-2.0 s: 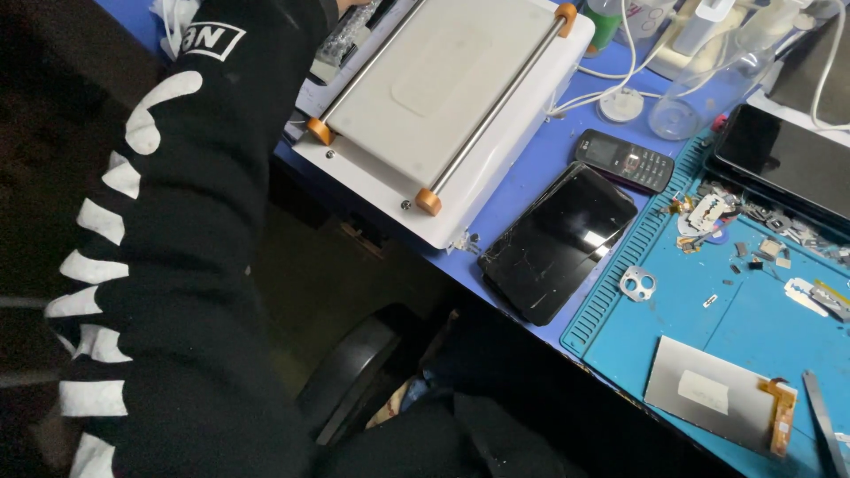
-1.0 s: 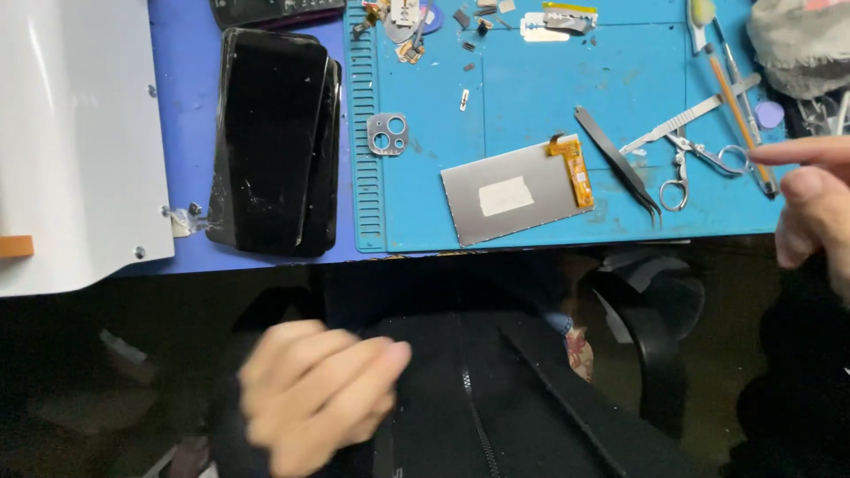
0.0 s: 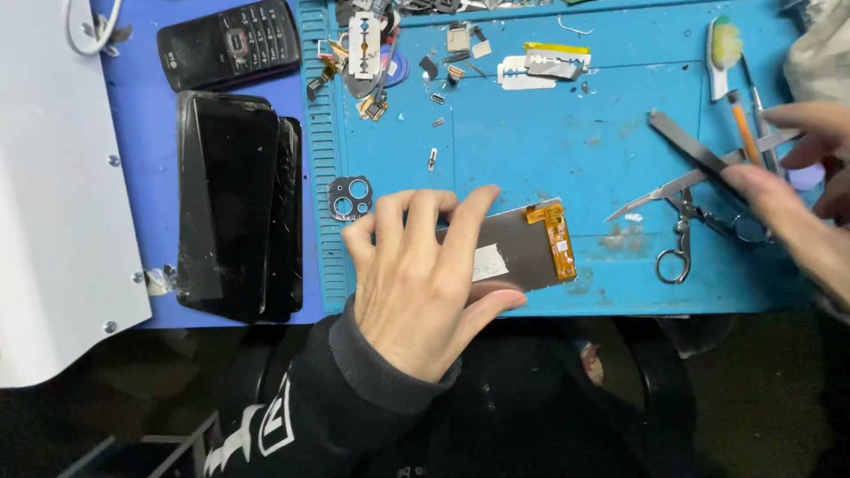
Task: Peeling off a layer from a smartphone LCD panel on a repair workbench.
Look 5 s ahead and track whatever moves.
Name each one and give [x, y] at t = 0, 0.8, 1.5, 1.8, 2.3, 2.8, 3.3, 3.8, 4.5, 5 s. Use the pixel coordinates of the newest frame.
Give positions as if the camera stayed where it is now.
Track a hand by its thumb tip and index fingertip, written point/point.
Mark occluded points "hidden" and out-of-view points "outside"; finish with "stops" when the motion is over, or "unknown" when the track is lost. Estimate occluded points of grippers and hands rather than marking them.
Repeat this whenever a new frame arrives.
smartphone LCD panel: [502, 252] [515, 250] [560, 295] [567, 198] [575, 169] [570, 157] [567, 176] [557, 179] [557, 194] [560, 196]
dark curved tweezers: [631, 203] [675, 236] [675, 236] [675, 236] [675, 236] [675, 236] [675, 236] hidden hidden hidden
left hand: [520, 303]/[486, 190] [503, 293]/[494, 240] [523, 419]/[551, 422] [499, 332]/[526, 332] [535, 256]/[485, 137] [519, 232]/[514, 166] [529, 240]/[522, 186] [520, 230]/[514, 176] [520, 218]/[509, 157] [523, 222]/[514, 164]

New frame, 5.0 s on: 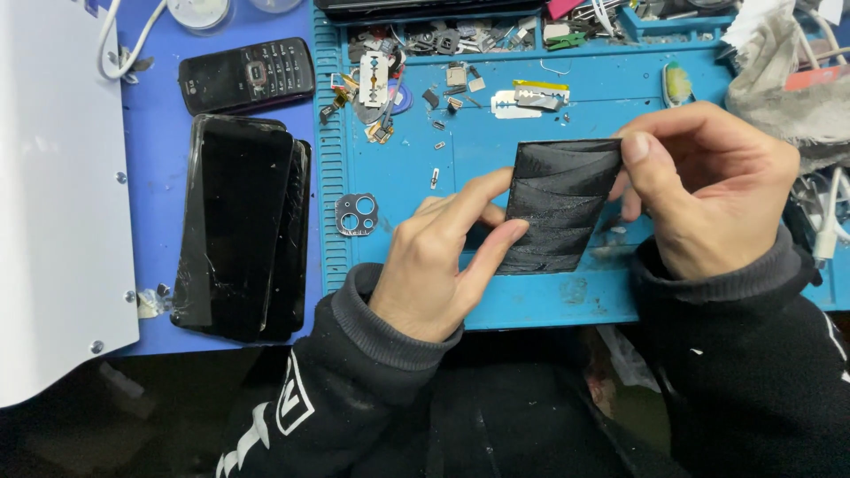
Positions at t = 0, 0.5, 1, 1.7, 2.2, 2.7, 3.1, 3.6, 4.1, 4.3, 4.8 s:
right hand: [630, 134]/[622, 138] [649, 140]/[630, 147] [641, 141]/[623, 146] [634, 135]/[618, 155] [630, 149]/[616, 140] [631, 138]/[620, 145] [638, 153]/[624, 142] [632, 154]/[619, 144] [618, 154]/[617, 137] [637, 152]/[621, 141] [632, 146]/[617, 137]

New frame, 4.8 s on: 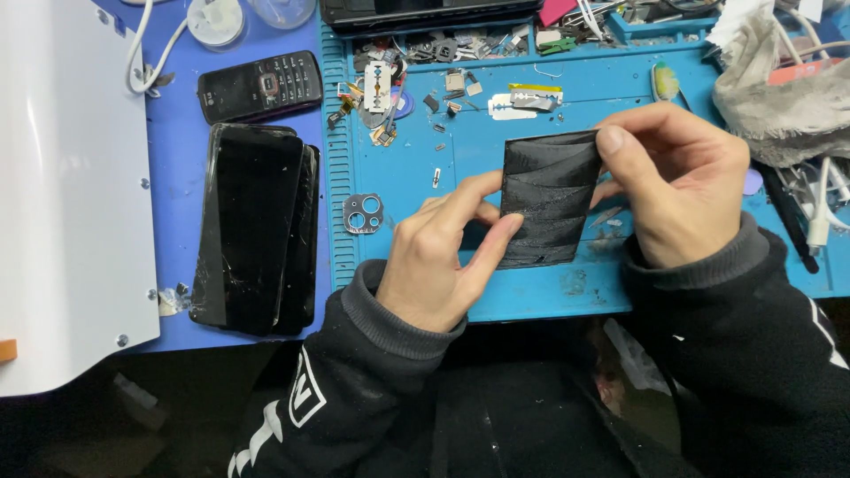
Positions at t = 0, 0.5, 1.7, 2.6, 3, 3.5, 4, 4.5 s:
smartphone LCD panel: [547, 199] [549, 203] [570, 201] [564, 207] [565, 209] [563, 216] [561, 218] [559, 210]
left hand: [517, 224]/[505, 177] [516, 223]/[505, 179] [596, 134]/[587, 119] [593, 131]/[574, 124] [604, 134]/[570, 127] [596, 134]/[566, 130] [591, 135]/[564, 131] [564, 141]/[553, 134]
right hand: [615, 139]/[602, 133] [623, 147]/[602, 139] [594, 167]/[594, 144] [592, 163]/[589, 139] [595, 164]/[593, 139] [594, 164]/[592, 140] stops

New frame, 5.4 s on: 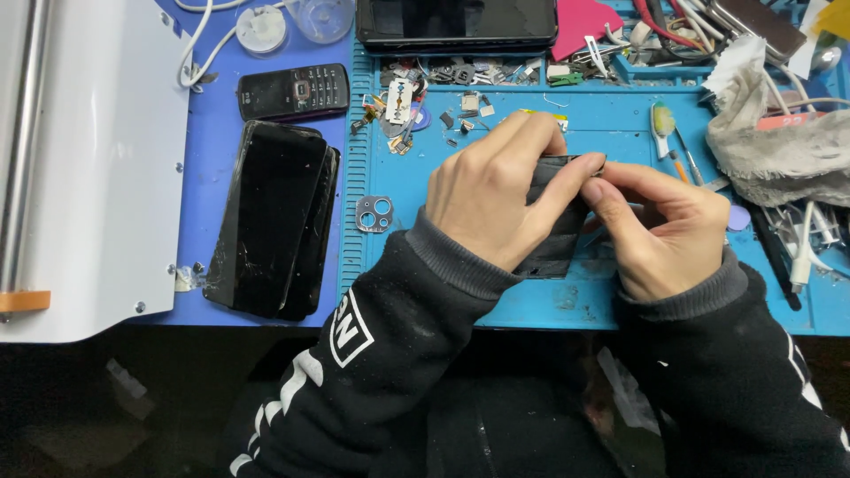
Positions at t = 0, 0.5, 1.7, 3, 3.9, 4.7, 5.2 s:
left hand: [590, 159]/[548, 152] [566, 160]/[553, 149] [570, 186]/[553, 163] [568, 198]/[548, 164] [571, 197]/[554, 163] [578, 188]/[560, 166] [575, 196]/[559, 162]
right hand: [594, 188]/[592, 168] [590, 190]/[595, 171] [598, 192]/[594, 167] [623, 187]/[607, 171] [604, 196]/[605, 184] [602, 205]/[598, 182] [610, 204]/[603, 187]

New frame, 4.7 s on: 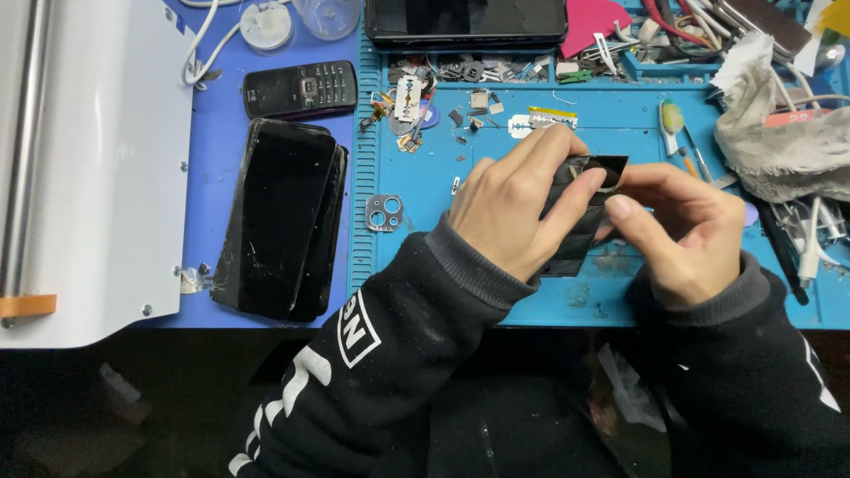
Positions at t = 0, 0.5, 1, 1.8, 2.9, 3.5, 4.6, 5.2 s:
smartphone LCD panel: [576, 228] [574, 233] [574, 232] [566, 227] stops
left hand: [595, 181]/[576, 159] [591, 188]/[574, 156] [585, 197]/[579, 154] [596, 168]/[563, 162] [570, 143]/[555, 141] [563, 143]/[556, 151] [570, 174]/[555, 165] [572, 185]/[559, 165]
right hand: [613, 200]/[608, 177] [620, 199]/[613, 182] [613, 200]/[610, 174] [595, 194]/[601, 178] [591, 197]/[602, 186] [587, 199]/[600, 186] [590, 199]/[600, 184] [592, 191]/[603, 173]

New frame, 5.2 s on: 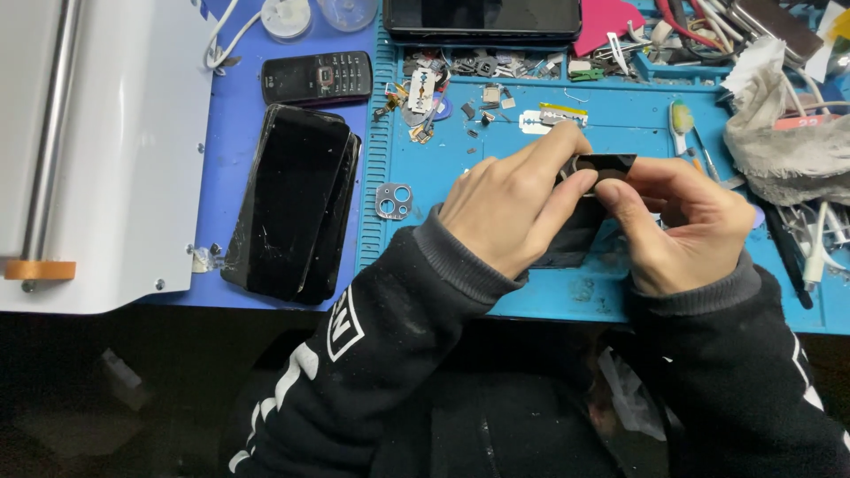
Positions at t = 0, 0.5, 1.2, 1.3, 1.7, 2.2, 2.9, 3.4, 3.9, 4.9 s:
left hand: [589, 178]/[576, 159] [601, 180]/[585, 137] [591, 187]/[592, 152] [589, 195]/[593, 146] [579, 207]/[595, 143] [582, 205]/[596, 143] stops
right hand: [607, 188]/[619, 171] [614, 191]/[623, 177] [610, 194]/[623, 180] [610, 194]/[618, 170] [604, 193]/[610, 180] [617, 199]/[617, 179] [626, 198]/[627, 191] [627, 197]/[625, 193] [666, 187]/[638, 180] [633, 217]/[633, 197]

